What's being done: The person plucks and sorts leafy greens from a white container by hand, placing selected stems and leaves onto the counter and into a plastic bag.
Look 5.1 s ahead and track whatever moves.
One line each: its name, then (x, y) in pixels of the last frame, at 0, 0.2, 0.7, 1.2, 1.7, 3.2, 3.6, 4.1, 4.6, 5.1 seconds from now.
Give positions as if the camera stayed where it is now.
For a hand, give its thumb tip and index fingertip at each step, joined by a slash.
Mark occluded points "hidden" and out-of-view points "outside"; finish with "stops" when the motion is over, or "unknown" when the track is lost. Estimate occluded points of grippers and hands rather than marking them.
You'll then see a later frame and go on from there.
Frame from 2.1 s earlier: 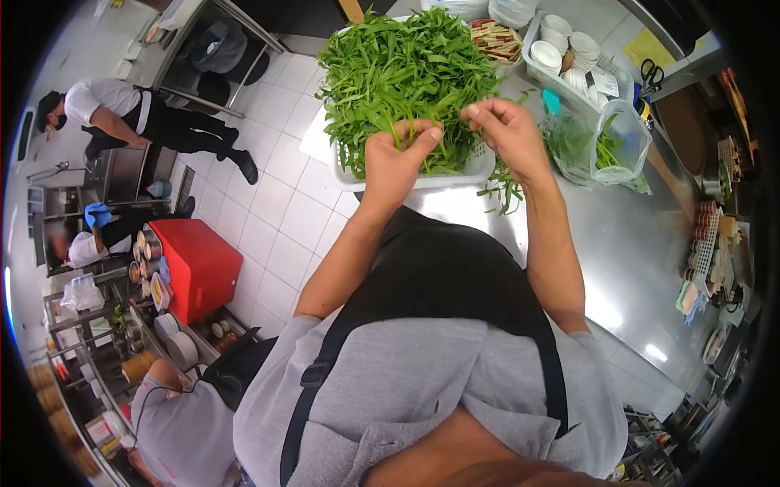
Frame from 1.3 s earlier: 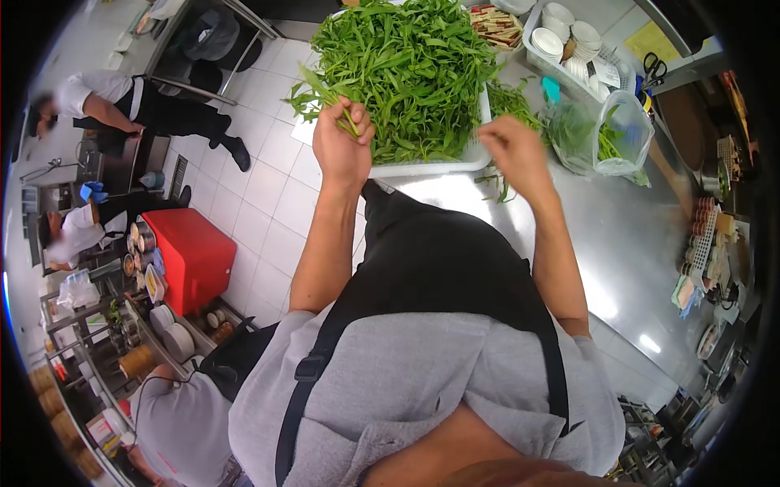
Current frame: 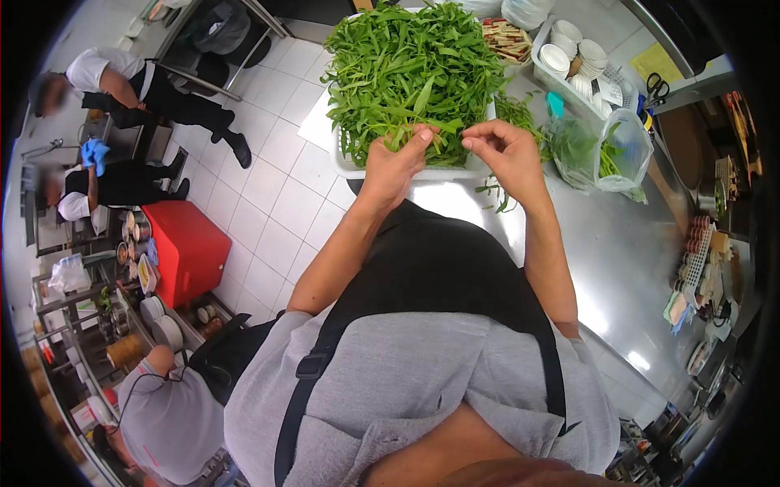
bunch of leafy green stems: (405, 124) (375, 111) (328, 114) (379, 105) (457, 104) (492, 103) (511, 112) (522, 117) (556, 136) (614, 167)
left hand: (426, 131)/(432, 131) (395, 121)/(401, 117) (348, 108)/(357, 92) (407, 125)/(416, 114) (482, 132)/(483, 126) (526, 117)/(516, 111) (536, 130)/(533, 125) (534, 120)/(536, 122) (550, 155)/(530, 159) (577, 198)/(593, 173)
right hand: (468, 143)/(468, 138) (481, 140)/(482, 135) (455, 137)/(459, 135) (485, 98)/(485, 96) (504, 102)/(502, 100) (543, 151)/(540, 156) (546, 152)/(538, 148) (560, 156)/(551, 150) (542, 162)/(540, 148) (595, 173)/(590, 160)

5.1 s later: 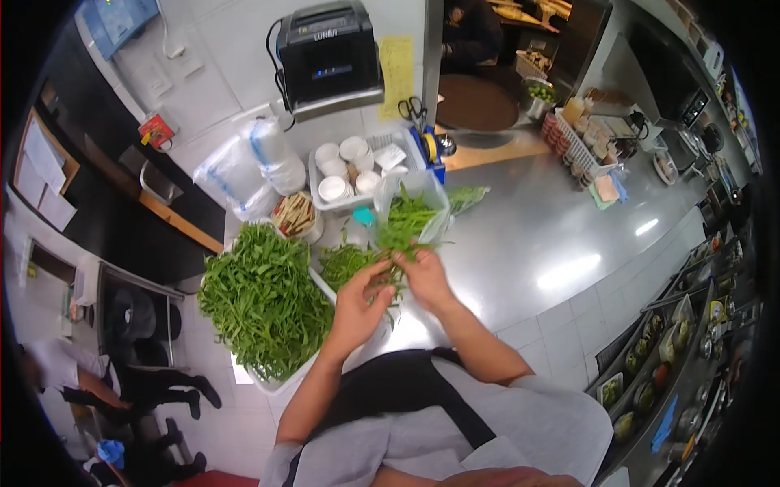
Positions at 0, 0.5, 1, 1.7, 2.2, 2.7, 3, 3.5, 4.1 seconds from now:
bunch of leafy green stems: (405, 231) (398, 203) (406, 214) hidden hidden hidden hidden hidden hidden
bunch of leafy green stems: hidden hidden hidden hidden (299, 299) (282, 311) (286, 310) (280, 321) (242, 355)
left hand: (392, 289)/(387, 261) (377, 197)/(379, 196) (359, 218)/(358, 198) (291, 362)/(290, 356) (284, 344)/(280, 338) (290, 317)/(289, 315) (297, 315)/(301, 314) (281, 319)/(287, 315) (246, 352)/(254, 348)
right hand: (396, 253)/(386, 249) (409, 205)/(408, 194) (415, 212)/(403, 196) (312, 322)/(314, 320) (302, 288)/(304, 290) (310, 315)/(311, 307) (310, 321)/(308, 316) (332, 282)/(333, 278) (311, 333)/(312, 327)

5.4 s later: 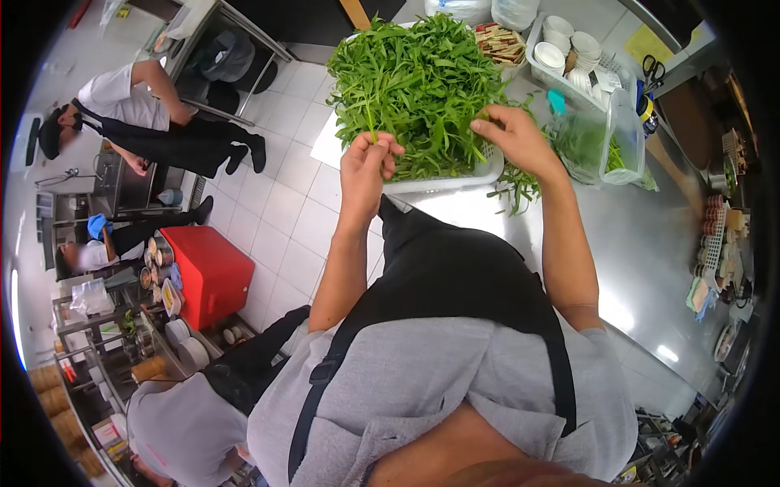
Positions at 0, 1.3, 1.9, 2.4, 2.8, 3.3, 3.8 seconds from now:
bunch of leafy green stems: (372, 124) (425, 102) (485, 101) (478, 85) (475, 98) (392, 108) (426, 97)
left hand: (384, 139)/(390, 138) (437, 118)/(446, 126) (509, 124)/(508, 120) (501, 101)/(501, 105) (490, 111)/(491, 112) (417, 115)/(406, 136) (460, 113)/(462, 109)
right hand: (475, 125)/(485, 132) (458, 112)/(457, 109) (520, 126)/(521, 124) (544, 128)/(541, 124) (541, 120)/(526, 124) (470, 150)/(478, 148) (498, 138)/(499, 139)

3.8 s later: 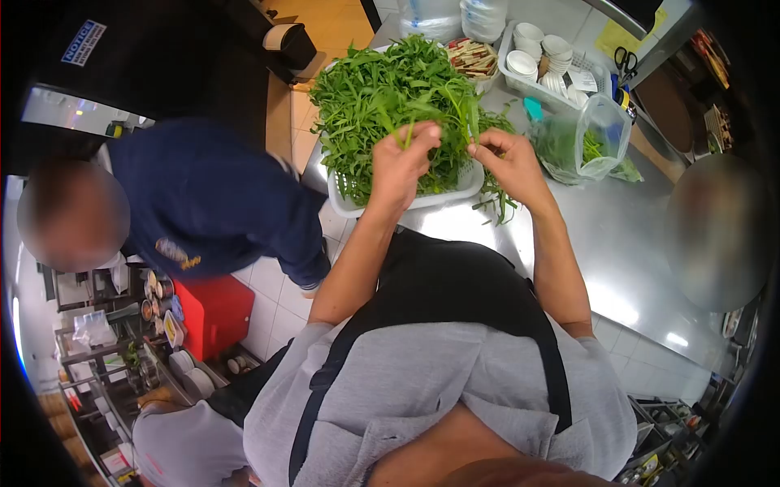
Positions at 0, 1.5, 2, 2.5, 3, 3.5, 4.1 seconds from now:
bunch of leafy green stems: (400, 119) (462, 117) (464, 125) (489, 133) (479, 126) (491, 124) (530, 133)
left hand: (433, 131)/(436, 127) (476, 125)/(482, 113) (485, 137)/(482, 137) (495, 151)/(496, 161) (478, 131)/(486, 130) (503, 131)/(507, 131) (528, 144)/(520, 142)
right hand: (473, 150)/(474, 151) (517, 152)/(504, 155) (526, 149)/(520, 149) (515, 159)/(515, 142) (513, 178)/(516, 170) (519, 165)/(509, 167) (520, 184)/(525, 165)

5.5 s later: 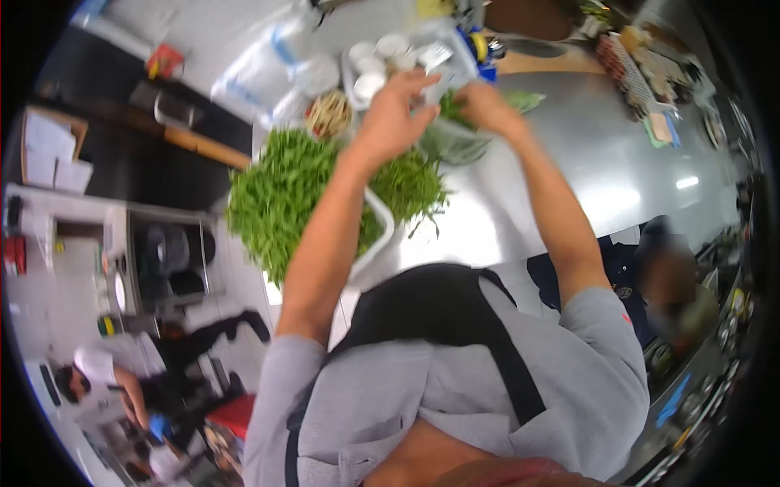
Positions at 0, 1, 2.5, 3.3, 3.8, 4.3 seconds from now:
small bunch of leafy green stems: hidden hidden (331, 225) (305, 252) (335, 206) (318, 213)
left hand: (434, 106)/(435, 78) (338, 251)/(338, 244) (342, 228)/(347, 225) (303, 244)/(309, 233) (347, 211)/(348, 204) (328, 208)/(331, 203)
right hand: (464, 112)/(460, 103) (344, 196)/(353, 193) (351, 224)/(350, 220) (363, 198)/(363, 188) (364, 215)/(365, 214) (393, 196)/(388, 191)

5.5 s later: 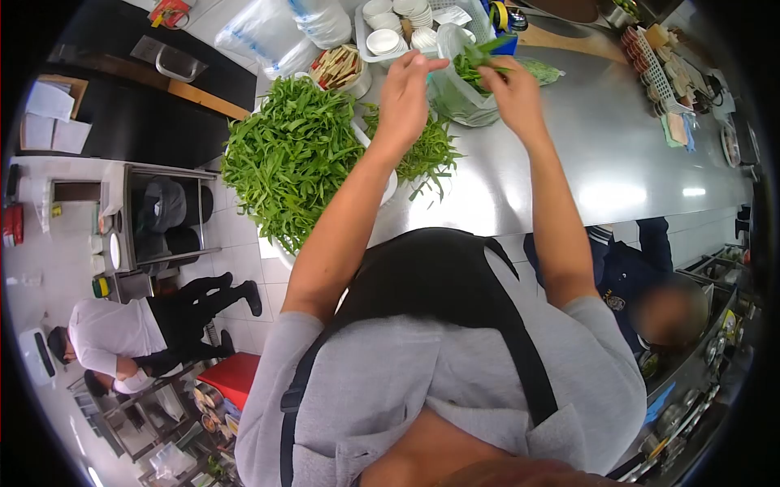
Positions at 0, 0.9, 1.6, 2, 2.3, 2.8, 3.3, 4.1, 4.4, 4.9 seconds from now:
leafy green sprig: hidden hidden hidden (331, 179) (324, 175) (315, 175) (314, 180) (244, 236) (280, 245) (325, 198)
left hand: (418, 59)/(431, 58) (306, 155)/(315, 144) (315, 217)/(319, 216) (308, 214)/(315, 210) (330, 190)/(334, 180) (324, 167)/(322, 161) (307, 172)/(310, 166) (258, 235)/(269, 250) (278, 227)/(303, 235) (321, 191)/(343, 186)
right hand: (480, 77)/(481, 70) (507, 85)/(503, 69) (346, 188)/(345, 185) (336, 180)/(336, 176) (338, 173)/(336, 165) (346, 166)/(345, 159) (428, 124)/(425, 110) (345, 197)/(345, 196) (341, 186)/(346, 182) (427, 135)/(428, 132)

